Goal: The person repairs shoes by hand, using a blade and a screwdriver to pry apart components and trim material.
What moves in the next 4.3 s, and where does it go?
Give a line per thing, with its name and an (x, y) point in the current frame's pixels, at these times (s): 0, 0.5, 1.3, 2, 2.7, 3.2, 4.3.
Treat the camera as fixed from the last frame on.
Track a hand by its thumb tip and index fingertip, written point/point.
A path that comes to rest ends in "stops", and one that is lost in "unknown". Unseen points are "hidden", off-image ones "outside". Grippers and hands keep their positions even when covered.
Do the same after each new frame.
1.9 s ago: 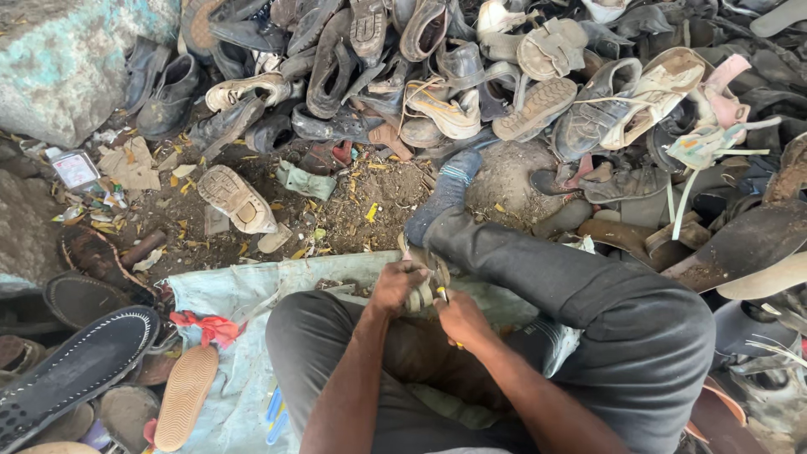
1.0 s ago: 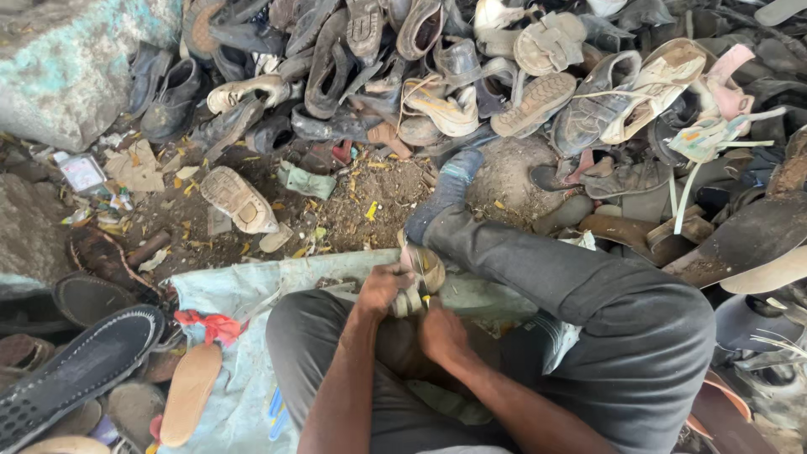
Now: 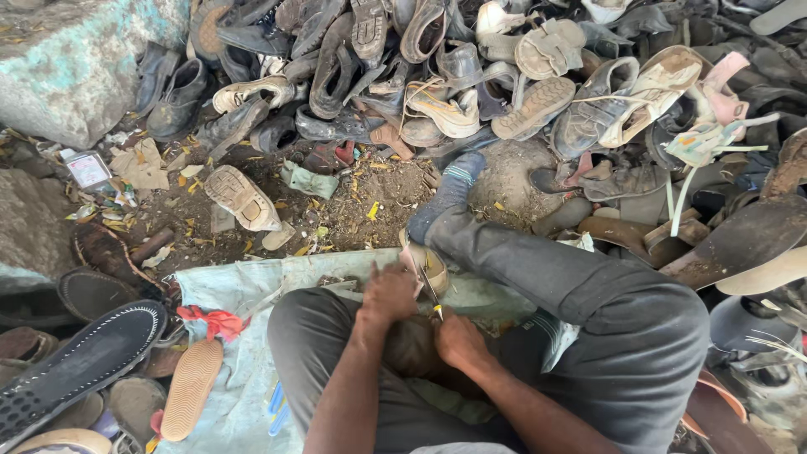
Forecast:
knife with yellow-banded handle: (435, 304) (441, 301) (431, 291) (427, 290) (448, 301) (449, 290) (423, 261)
left hand: (407, 292)/(407, 282) (416, 273)/(415, 273) (413, 284)/(408, 281) (411, 288)/(405, 286) (411, 252)/(402, 250) (409, 253)/(404, 251) (411, 252)/(399, 246)
right hand: (439, 324)/(445, 316) (441, 315)/(444, 311) (443, 316)/(447, 309) (441, 316)/(445, 302) (447, 318)/(454, 312) (453, 308)/(455, 294) (432, 271)/(429, 270)

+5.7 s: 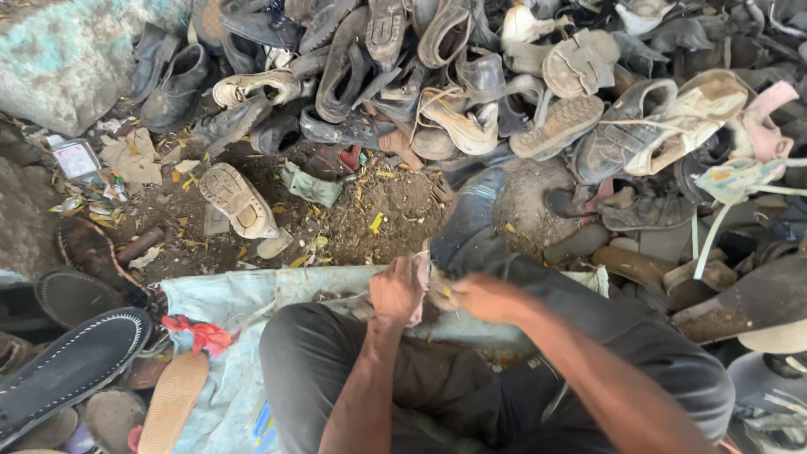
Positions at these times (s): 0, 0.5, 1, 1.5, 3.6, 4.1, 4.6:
knife with yellow-banded handle: (444, 291) (467, 314) (433, 309) (424, 307) (458, 293) (470, 283) (553, 207)
small beige sandal: (429, 285) (429, 278) (433, 276) (433, 276) (419, 257) (340, 270) hidden
pale pink sandal upper: (414, 289) (405, 278) (404, 310) (409, 319) hidden hidden hidden
left hand: (414, 261)/(406, 265) (401, 258)/(399, 257) (413, 292)/(398, 290) (413, 294)/(407, 295) (442, 263)/(414, 238) (326, 310)/(316, 299) (373, 275)/(365, 263)
right hand: (451, 297)/(450, 300) (486, 318)/(482, 317) (441, 335)/(440, 305) (433, 337)/(433, 319) (460, 314)/(463, 299) (471, 308)/(477, 287) (521, 217)/(523, 225)

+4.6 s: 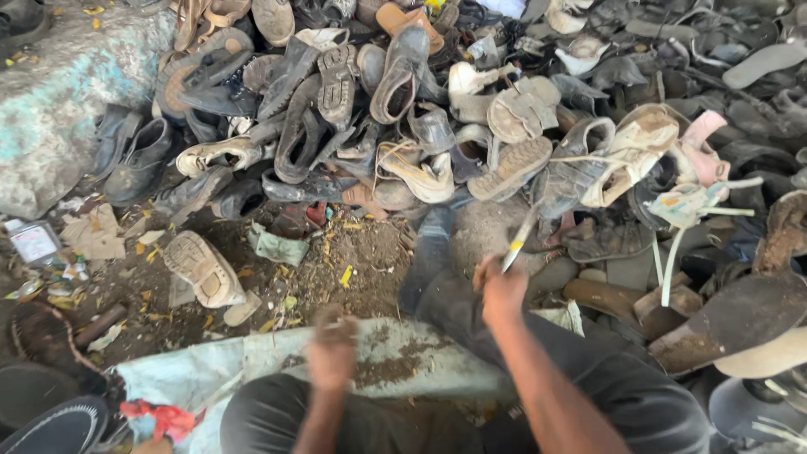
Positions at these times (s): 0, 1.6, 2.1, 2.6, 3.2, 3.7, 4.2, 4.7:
knife with yellow-banded handle: (518, 242) (371, 328) (436, 287) (444, 322) (423, 337) (416, 336) (421, 330) (407, 335)
left hand: (347, 328)/(340, 316) (374, 343)/(352, 321) (392, 351)/(392, 338) (403, 340)/(384, 309) (380, 349)/(370, 332) (359, 330)/(353, 326) (347, 335)/(335, 336) (348, 344)/(348, 328)
right hand: (489, 255)/(492, 263) (377, 357)/(389, 346) (424, 323)/(435, 324) (440, 350)/(445, 356) (431, 358)/(436, 350) (424, 354)/(431, 348) (429, 350)/(435, 341) (416, 354)/(423, 343)

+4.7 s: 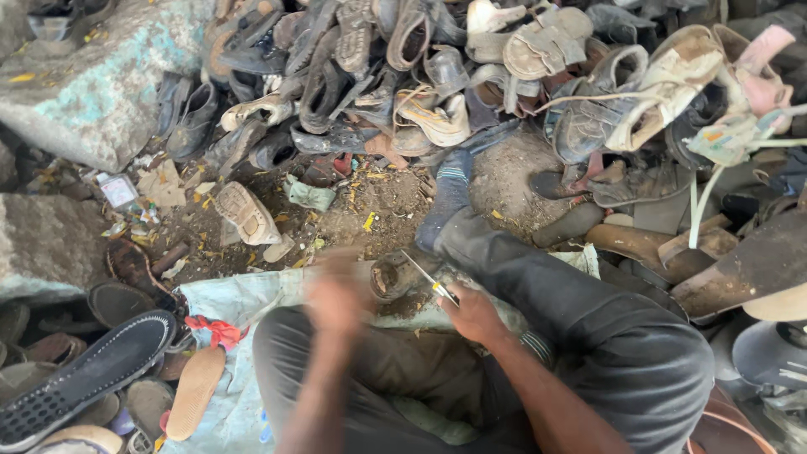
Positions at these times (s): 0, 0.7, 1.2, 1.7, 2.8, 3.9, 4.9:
knife with yellow-banded handle: (432, 282) (439, 284) (440, 271) (447, 279) (438, 290) (436, 293) (422, 301)
pale pink sandal upper: (338, 267) (746, 375) stops
worn dark brown shoe: (396, 276) (407, 274) (409, 260) (405, 262) (404, 263) (411, 274) (410, 273)
left hand: (369, 282)/(370, 268) (407, 295)/(398, 273) (423, 275)/(420, 267) (412, 277)/(412, 272) stops
right hand: (440, 300)/(449, 291) (448, 301)/(452, 293) (448, 293)/(454, 288) (456, 294)/(462, 289) (447, 309)/(450, 294) (442, 314)/(447, 301) (425, 313)/(425, 319)

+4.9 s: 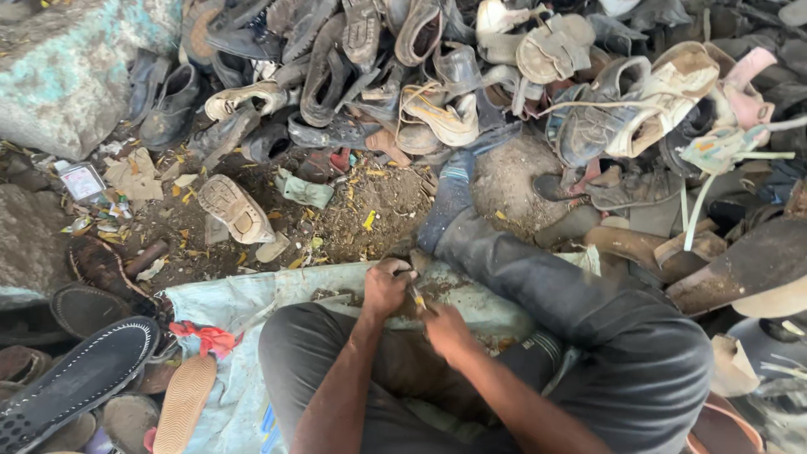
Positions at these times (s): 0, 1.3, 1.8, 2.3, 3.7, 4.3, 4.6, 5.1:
knife with yellow-banded handle: (419, 300) (400, 311) (435, 322) (468, 312) (440, 314) (455, 324) (471, 316) (454, 292)
worn dark brown shoe: (409, 272) (409, 276) (419, 278) (449, 289) (434, 269) (440, 277) (418, 266) (396, 277)
left hand: (414, 274)/(409, 270) (409, 274)/(407, 272) (411, 295)/(414, 284) (460, 293)/(454, 288) (452, 262)/(445, 266) (425, 298)/(434, 281) (437, 300)/(437, 291) (441, 269)/(437, 267)
right hand: (422, 312)/(421, 318) (390, 319)/(390, 322) (432, 332)/(431, 342) (468, 325)/(471, 324) (437, 330)/(441, 325) (453, 344)/(453, 354) (464, 331)/(466, 339) (452, 304)/(454, 297)

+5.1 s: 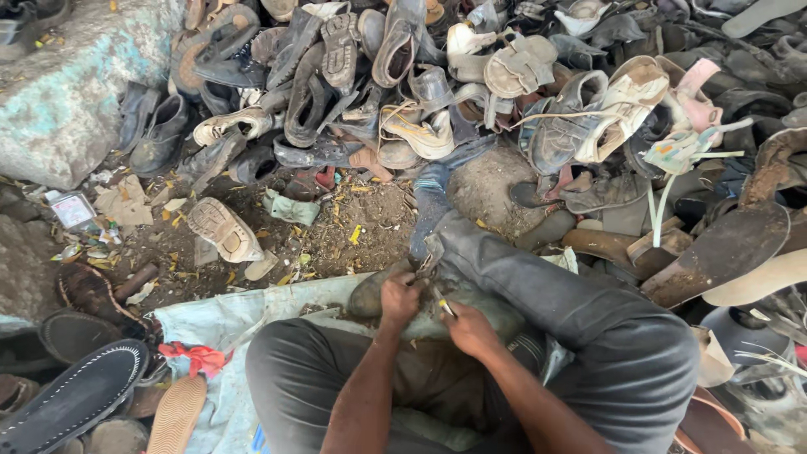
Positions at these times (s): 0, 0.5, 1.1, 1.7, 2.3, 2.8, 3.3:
knife with yellow-banded handle: (443, 303) (433, 303) (424, 321) (425, 335) (457, 315) (441, 312) (430, 308)
worn dark brown shoe: (385, 290) (389, 286) (387, 284) (388, 286) (405, 270) (394, 268) (394, 268)
left hand: (428, 281)/(424, 278) (418, 277)/(416, 278) (409, 275)/(405, 286) (419, 290)/(402, 268) (436, 275)/(406, 262) (422, 271)/(405, 268) (422, 273)/(411, 274)
right hand: (441, 314)/(443, 308) (431, 319)/(435, 317) (423, 333)/(424, 322) (424, 351)/(422, 340) (459, 336)/(465, 330) (442, 326)/(444, 318) (429, 320)/(431, 309)

